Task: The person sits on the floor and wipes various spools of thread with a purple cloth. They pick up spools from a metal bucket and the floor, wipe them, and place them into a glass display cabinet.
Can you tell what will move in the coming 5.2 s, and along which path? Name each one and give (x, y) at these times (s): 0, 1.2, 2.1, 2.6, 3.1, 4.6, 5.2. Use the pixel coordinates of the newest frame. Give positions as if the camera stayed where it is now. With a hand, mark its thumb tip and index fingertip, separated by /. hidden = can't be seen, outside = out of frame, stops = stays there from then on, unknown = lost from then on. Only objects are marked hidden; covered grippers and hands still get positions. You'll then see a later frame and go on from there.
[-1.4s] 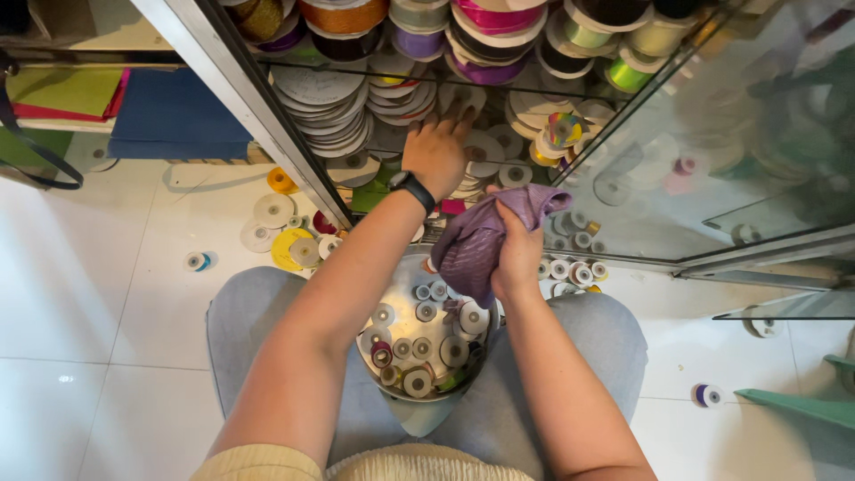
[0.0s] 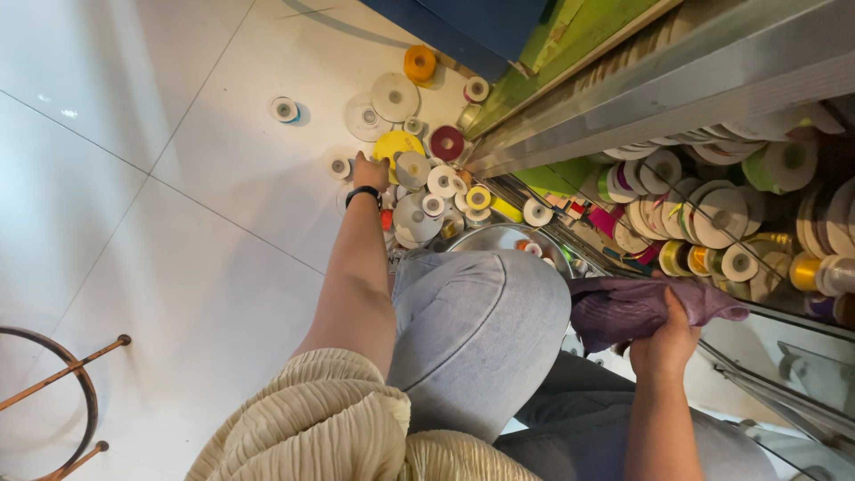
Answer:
purple cloth: (635, 307) (641, 377) (683, 333) (689, 322) (674, 299) (780, 387) (788, 383)
large olive green ribbon spool: (398, 152) (645, 338) (773, 295) (806, 293) (804, 221) stops
small light green ribbon spool: (784, 164) (784, 164) (771, 198) (763, 216) (675, 234) hidden hidden
left hand: (390, 158)/(362, 151) (564, 331)/(606, 310) (768, 249)/(799, 240) (724, 250)/(752, 243) (659, 258)/(695, 238) (607, 194)/(611, 187) (572, 164)/(584, 153)
right hand: (667, 297)/(675, 285) (655, 380)/(690, 359) (731, 322)/(729, 312) (754, 312)/(737, 302) (733, 283)/(719, 275) (842, 379)/outside (835, 385)/outside

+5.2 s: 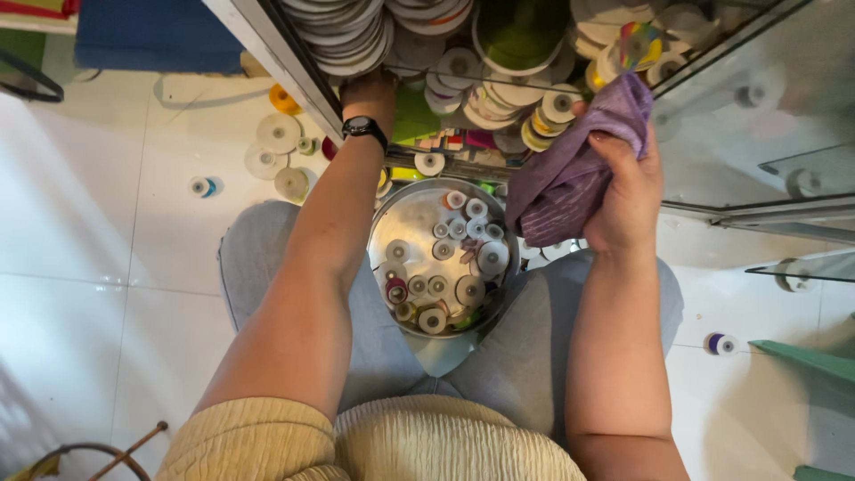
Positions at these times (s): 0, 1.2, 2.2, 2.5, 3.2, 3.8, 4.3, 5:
purple cloth: (572, 167) (518, 162) (471, 215) (484, 194) (465, 213) (485, 244) (479, 212) (473, 209)
orange ribbon spool with white sides: hidden (329, 207) (455, 132) (460, 151) (462, 168) (460, 173) (463, 151) (459, 150)
left hand: (378, 97)/(389, 84) (349, 202)/(314, 216) (445, 176)/(444, 104) (454, 198)/(458, 139) (464, 218)/(462, 149) (432, 193)/(466, 202) (450, 193)/(445, 118) (440, 183)/(444, 129)
right hand: (596, 144)/(612, 110) (531, 149)/(544, 114) (461, 206)/(494, 168) (488, 180)/(508, 141) (464, 196)/(485, 141) (487, 198)/(495, 131) (486, 179)/(510, 130) (457, 204)/(500, 148)

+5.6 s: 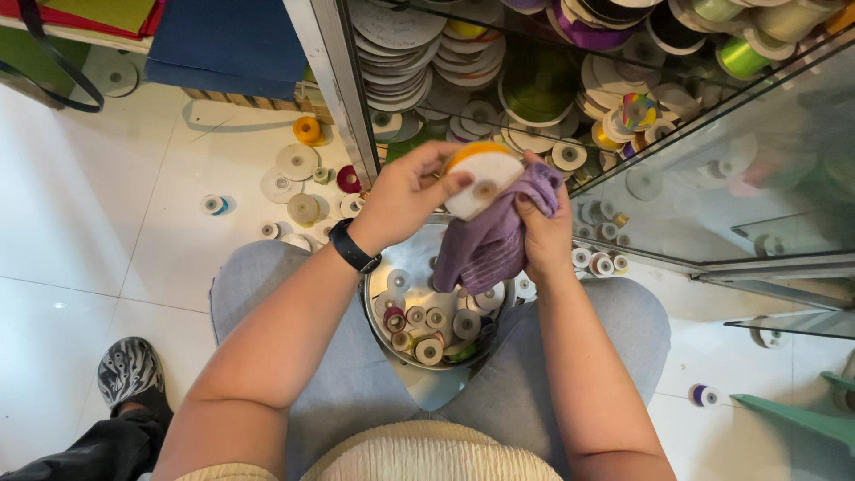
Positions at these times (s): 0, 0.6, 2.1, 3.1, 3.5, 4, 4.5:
purple cloth: (494, 234) (493, 225) (463, 289) (486, 272) (489, 269) (490, 272) (495, 267)
orange ribbon spool with white sides: (482, 180) (468, 149) (545, 83) stops
white spool with red ribbon: (297, 243) (297, 243) (297, 243) (297, 243) (307, 273) (298, 254) (429, 243)
left hand: (472, 185)/(472, 155) (450, 159)/(442, 152) (211, 208)/(208, 195) (306, 263)/(276, 245) (320, 278)/(294, 270) (307, 257)/(291, 253) (382, 206)/(376, 196)
right hand: (506, 198)/(527, 163) (527, 190)/(547, 169) (471, 298)/(456, 264) (491, 287)/(479, 264) (493, 282)/(484, 259) (496, 286)/(489, 259) (496, 276)/(497, 258)

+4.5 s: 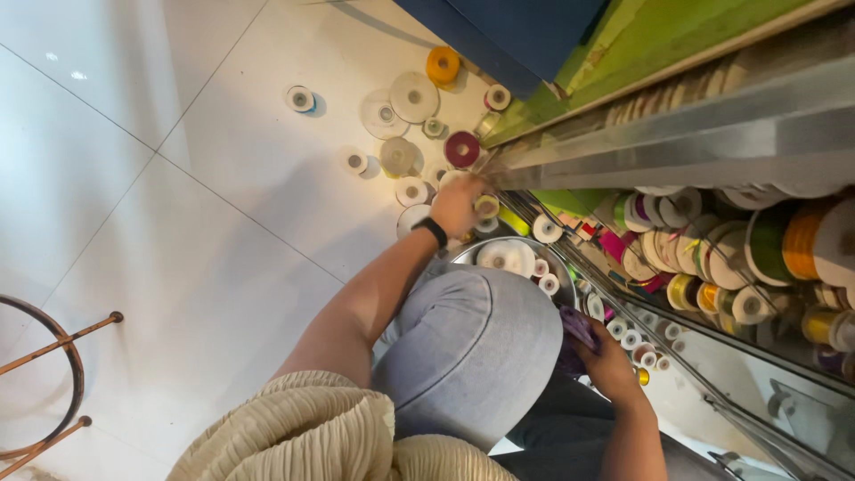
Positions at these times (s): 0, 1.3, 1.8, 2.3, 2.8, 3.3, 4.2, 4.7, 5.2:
purple cloth: (576, 334) (576, 331) (567, 334) (587, 337) (590, 338) (570, 340) (574, 331) (585, 341) (577, 366)
flat cream ribbon spool: (414, 96) (398, 110) (465, 238) (490, 266) (490, 266) (490, 266) hidden hidden hidden
flat white ribbon spool: (383, 114) (393, 115) (461, 241) hidden hidden hidden hidden hidden hidden
small blue ribbon spool: (301, 99) (301, 99) (301, 99) (307, 93) hidden hidden hidden hidden (505, 233)
all-orange ribbon spool: (442, 64) (442, 64) (442, 64) (442, 64) (459, 116) (477, 167) (527, 256) stops
small magenta ribbon spool: (497, 98) (497, 98) (497, 98) hidden hidden hidden hidden hidden (481, 251)
left hand: (500, 214)/(496, 197) (406, 125)/(380, 100) (471, 247)/(461, 220) (324, 101)/(303, 70) (455, 61)/(458, 64) (468, 165)/(474, 172) (500, 123)/(502, 114) (501, 120)/(495, 87) (482, 281)/(493, 258)
right hand: (575, 348)/(579, 323) (569, 350)/(569, 323) (575, 354)/(576, 330) (589, 351)/(597, 341) (593, 353)/(601, 342) (578, 358)/(586, 339) (570, 346)/(577, 335) (577, 360)/(578, 334) (569, 374)/(565, 351)

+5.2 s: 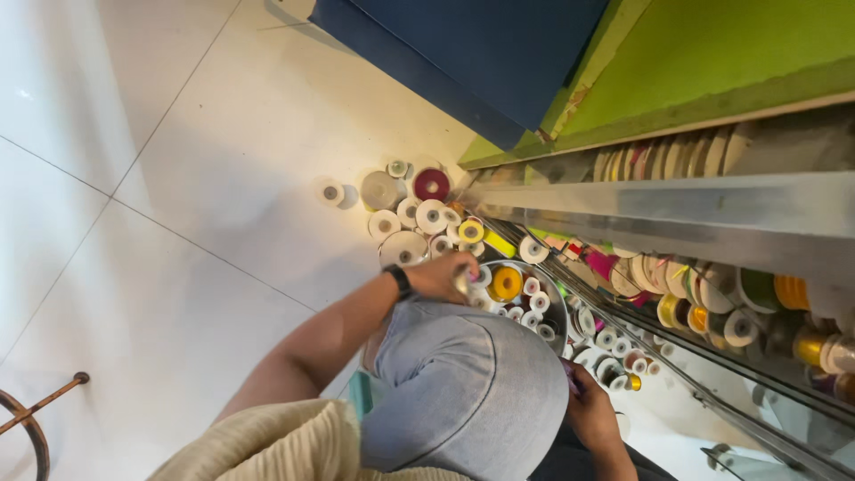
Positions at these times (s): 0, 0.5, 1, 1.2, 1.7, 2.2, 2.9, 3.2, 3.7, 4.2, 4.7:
small magenta ribbon spool: (468, 278) (549, 312) (549, 312) (549, 312) (549, 312) (549, 312) (549, 312) (549, 312) (549, 312) (549, 312) hidden
large white ribbon spool: (403, 251) (410, 256) (449, 254) (485, 297) (485, 297) (485, 297) (485, 297) (485, 297) (485, 297) (485, 297) hidden
maroon ribbon spool: (430, 186) (430, 186) (430, 186) (430, 186) (430, 186) (430, 186) (430, 186) (430, 186) (435, 175) (421, 218) (488, 289)
left hand: (471, 311)/(481, 285) (424, 240)/(405, 226) (443, 258)/(427, 257) (464, 239)/(448, 231) (469, 234)/(450, 201) (440, 248)/(438, 230) (398, 195)/(363, 162) (395, 205)/(386, 178) (440, 215)/(421, 155) (436, 245)/(418, 215) (333, 196)/(332, 175)
right hand: (565, 394)/(559, 369) (573, 412)/(568, 386) (565, 402)/(559, 380) (570, 406)/(559, 382) (564, 406)/(555, 378) (565, 406)/(557, 377) (569, 411)/(560, 380) (562, 405)/(555, 373) (563, 407)/(554, 379) (556, 400)/(548, 375) (562, 401)/(555, 374)

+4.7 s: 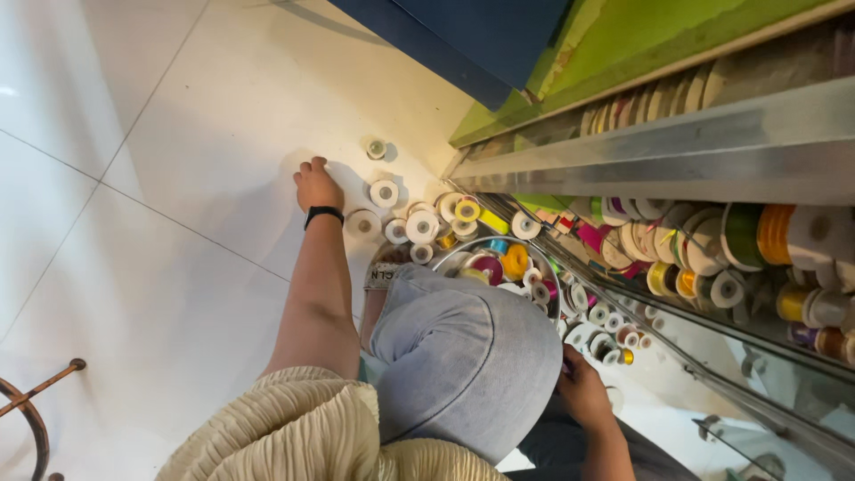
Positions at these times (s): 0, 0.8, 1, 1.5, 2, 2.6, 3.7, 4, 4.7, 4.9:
purple cloth: hidden hidden hidden hidden (622, 383) (613, 369) (617, 374) (618, 365) (609, 359) (617, 366)
small white ribbon spool: (315, 167) (461, 270) (504, 266) hidden hidden hidden hidden hidden hidden hidden
small green ribbon spool: (377, 150) (469, 249) (481, 257) (506, 273) (506, 273) (506, 273) hidden hidden hidden hidden
medium white ribbon spool: (363, 224) (363, 224) (358, 215) (375, 194) (390, 213) (393, 212) (444, 226) hidden hidden hidden
left hand: (328, 180)/(327, 158) (466, 270)/(474, 234) (396, 239)/(408, 202) (386, 227)/(390, 176) (382, 226)/(391, 200) (384, 228)/(367, 186) (443, 217)/(441, 199) (427, 225)/(395, 211) (437, 244)/(415, 219) (438, 243)/(419, 212)
right hand: (559, 377)/(551, 352) (548, 371)/(546, 363) (548, 372)/(548, 347) (542, 372)/(541, 359) (660, 412)/(645, 380) (647, 387)/(638, 369) (654, 389)/(645, 373) (653, 384)/(646, 367) (641, 377)/(633, 361) (646, 382)/(637, 363)

